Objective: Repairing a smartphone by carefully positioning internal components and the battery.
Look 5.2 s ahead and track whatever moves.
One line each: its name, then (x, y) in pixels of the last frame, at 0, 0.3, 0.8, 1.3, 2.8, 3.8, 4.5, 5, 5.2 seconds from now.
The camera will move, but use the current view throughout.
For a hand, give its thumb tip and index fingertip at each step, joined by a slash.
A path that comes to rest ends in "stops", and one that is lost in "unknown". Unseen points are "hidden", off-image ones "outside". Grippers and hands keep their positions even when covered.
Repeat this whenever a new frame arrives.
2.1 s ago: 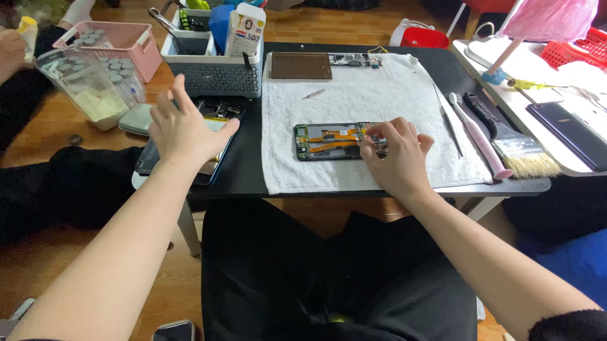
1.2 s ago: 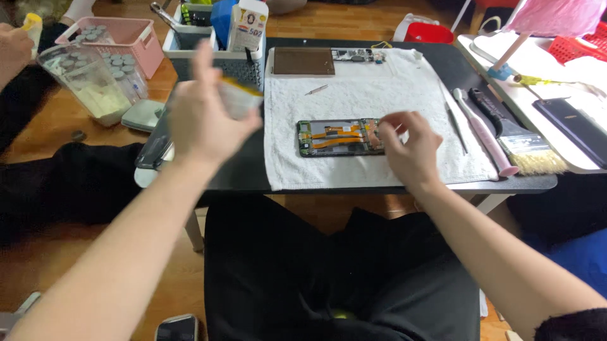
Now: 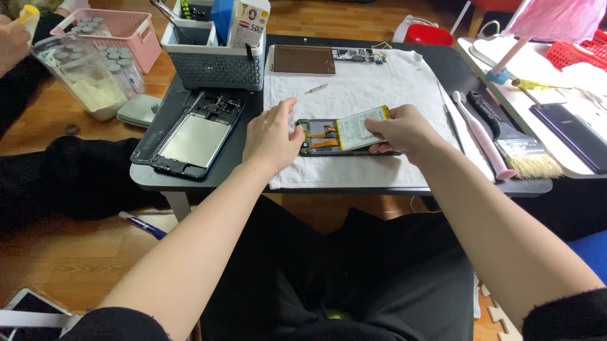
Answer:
silver phone battery with yellow edges: (362, 129) (348, 128) (353, 114) (254, 118) (196, 125) stops
small black phone speaker module: (352, 56) (352, 56) (352, 56) (352, 56) (352, 56) (349, 67) (335, 89) (320, 119) (309, 122)
left hand: (299, 129)/(295, 103) (299, 128)/(296, 105) (296, 118)/(296, 106) (244, 99)/(243, 99) (294, 77)/(293, 85) (295, 83)/(295, 93) (312, 72)/(313, 84) (320, 113)/(316, 118) (314, 129)/(307, 125)
right hand: (367, 124)/(375, 128) (352, 124)/(361, 127) (366, 102)/(369, 107) (329, 97)/(327, 106) (359, 71)/(363, 61) (363, 71)/(362, 71) (337, 102)/(338, 101) (314, 96)/(316, 89) (309, 110)/(306, 101)

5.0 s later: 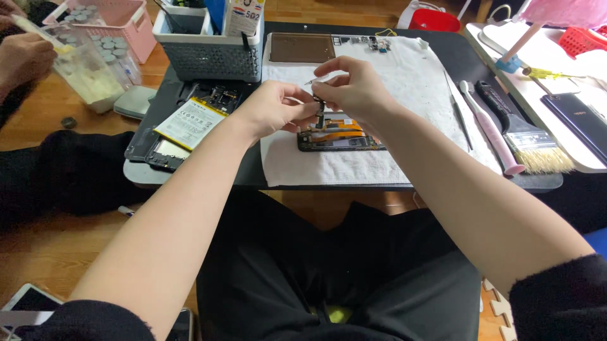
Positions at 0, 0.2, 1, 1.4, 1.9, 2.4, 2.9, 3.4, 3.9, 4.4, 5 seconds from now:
small black phone speaker module: (320, 112) (308, 114) (305, 121) (303, 121) (304, 127) (304, 129) (304, 127) (303, 127) (304, 126) (308, 123) hidden
left hand: (319, 105)/(316, 110) (313, 121)/(307, 117) (310, 149)/(298, 103) (313, 151)/(298, 105) (313, 155)/(296, 117) (299, 127)/(297, 116) (300, 135)/(295, 114) (297, 132)/(298, 115) (301, 136)/(297, 115) (321, 143)/(309, 110) (322, 147)/(292, 132)
right hand: (313, 87)/(315, 79) (308, 101)/(305, 93) (307, 111)/(302, 103) (303, 114)/(301, 107) (300, 121)/(302, 109) (303, 125)/(307, 116) (304, 128)/(318, 117) (304, 127)/(312, 118) (303, 126)/(316, 119) (308, 127)/(317, 121) (316, 127)/(316, 119)

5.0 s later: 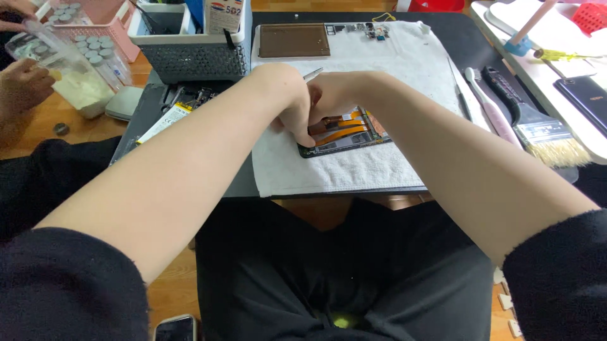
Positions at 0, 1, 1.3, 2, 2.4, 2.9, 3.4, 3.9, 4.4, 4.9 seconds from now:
opened smartphone with orange flex cables: (345, 130) (349, 127) (344, 128) (358, 124) stops
small silver screwdriver: (313, 74) (313, 74) (311, 84) (298, 102) (298, 101) (300, 96) (297, 100) (290, 90) (300, 82) (311, 78)
left hand: (315, 150)/(283, 134) (308, 144)/(301, 130) (305, 142)/(299, 132) (317, 150)/(301, 126) (316, 149)/(303, 127) (317, 148)/(302, 123) (315, 148)/(300, 121) (308, 150)/(299, 129) (296, 52)/(316, 45) (296, 44)/(296, 40)
right hand: (309, 126)/(309, 117) (327, 81)/(318, 69) (318, 88)/(324, 85) (312, 111)/(314, 113) (311, 110)/(315, 113) (310, 103)/(314, 111) (310, 110)/(310, 112) (301, 104)/(303, 106) (310, 96)/(309, 99) (317, 92)/(315, 96)

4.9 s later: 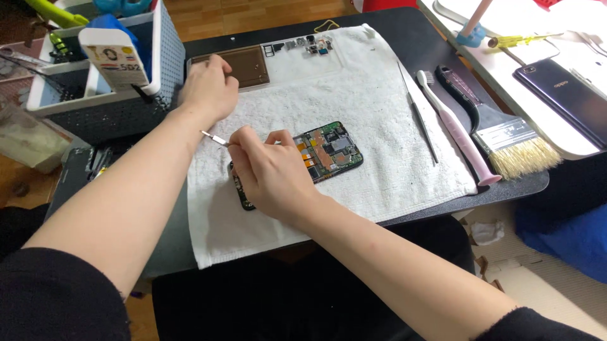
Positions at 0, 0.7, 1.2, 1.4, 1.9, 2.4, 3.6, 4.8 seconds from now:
small silver screwdriver: (218, 139) (217, 141) (218, 142) (219, 142) (218, 141) (219, 142) (219, 143) (215, 161)
left hand: (228, 77)/(228, 72) (215, 75)/(214, 66) (221, 78)/(222, 71) (225, 78)/(225, 69) (220, 74)/(217, 63) (229, 77)/(231, 64) (236, 64)/(240, 58) (199, 107)/(194, 93)
right hand: (234, 149)/(235, 151) (235, 151)/(237, 153) (234, 151)/(237, 154) (237, 149)/(238, 155) (236, 150)/(237, 153) (237, 150)/(239, 155) (235, 152)/(237, 154) (230, 169)/(237, 170)

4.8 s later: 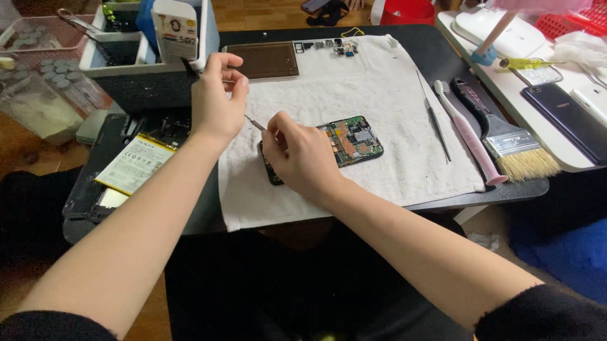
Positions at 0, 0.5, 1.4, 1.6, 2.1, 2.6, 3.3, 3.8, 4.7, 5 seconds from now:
left hand: (241, 80)/(239, 66) (236, 116)/(235, 100) (253, 126)/(257, 124) (257, 127)/(262, 122) (250, 125)/(257, 125) (257, 127)/(261, 126) (258, 127)/(256, 123) (258, 131)/(257, 129) (252, 132)/(254, 125) (253, 134)/(255, 125)
right hand: (268, 135)/(274, 136) (269, 128)/(274, 136) (265, 125)/(275, 128) (275, 124)/(277, 122) (284, 123)/(275, 128) (284, 123)/(274, 128) (284, 125)/(272, 130) stops

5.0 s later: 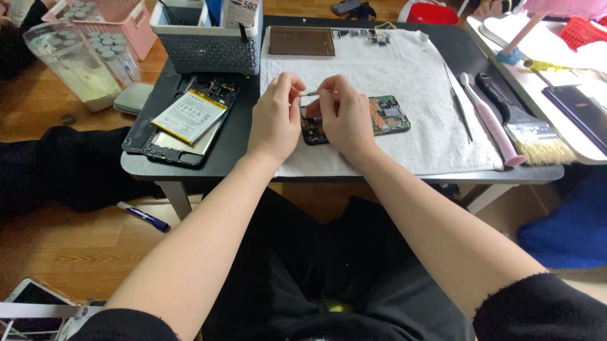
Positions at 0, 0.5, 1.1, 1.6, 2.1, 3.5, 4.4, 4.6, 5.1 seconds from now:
small silver screwdriver: (311, 94) (311, 94) (313, 95) (313, 95) (313, 94) (325, 87) stops
left hand: (296, 100)/(300, 91) (292, 100)/(302, 92) (290, 109)/(308, 96) (287, 115)/(307, 94) (295, 98)/(310, 91) (303, 94)/(300, 92) (307, 94)/(302, 92) (306, 93)/(301, 92) (306, 99)/(304, 95)

